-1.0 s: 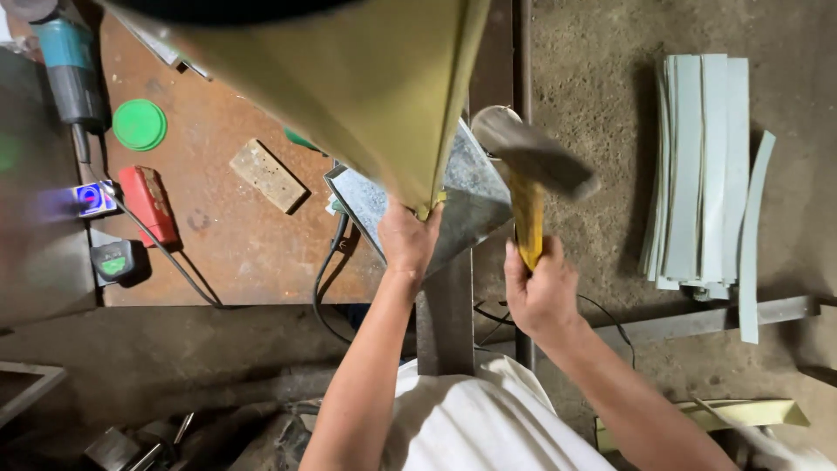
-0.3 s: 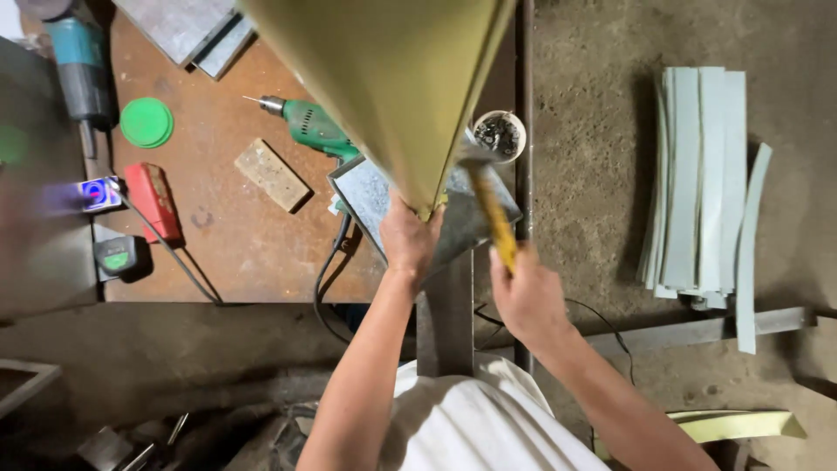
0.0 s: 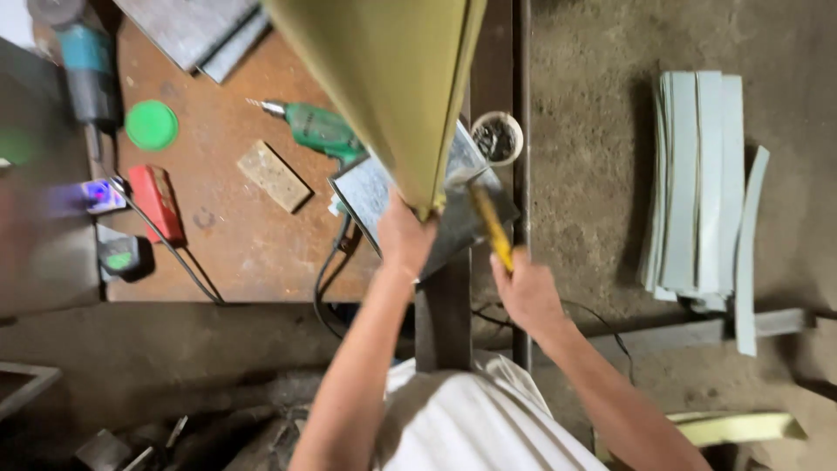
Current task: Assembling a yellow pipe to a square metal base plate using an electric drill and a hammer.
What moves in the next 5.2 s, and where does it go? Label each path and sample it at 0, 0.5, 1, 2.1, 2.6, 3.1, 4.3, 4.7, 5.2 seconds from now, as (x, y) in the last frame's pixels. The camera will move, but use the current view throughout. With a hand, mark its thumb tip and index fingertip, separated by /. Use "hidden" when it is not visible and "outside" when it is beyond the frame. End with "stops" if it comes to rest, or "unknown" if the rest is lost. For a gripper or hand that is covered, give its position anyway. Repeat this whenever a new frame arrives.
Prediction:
yellow-handled hammer: (492, 225) (510, 276) (523, 349) stops
yellow sheet-metal pipe: (396, 79) (352, 89) (285, 114) (352, 159) (363, 147) (246, 79) (219, 169) (226, 171) (251, 165)
square metal base plate: (441, 213) (445, 205) (444, 203) (444, 211) (443, 214) (440, 204) (423, 205) (418, 206) (407, 200)
small metal rivet: hidden hidden hidden (489, 153) (494, 132) (518, 133) (437, 194) (431, 196) (421, 195)
left hand: (436, 206)/(407, 183) (433, 213)/(425, 200) (439, 217)/(426, 202) (438, 219)/(423, 203) (436, 219)/(425, 208) (437, 216)/(424, 199) (404, 201)/(403, 182) (399, 203)/(403, 188) (380, 193)/(412, 186)
right hand: (494, 265)/(510, 271) (500, 272)/(504, 280) (497, 146)/(494, 141) (492, 145)/(497, 142) (502, 132)/(497, 126) (525, 127)/(520, 127) (448, 197)/(444, 191) (443, 200)/(439, 194) (434, 202)/(431, 194)

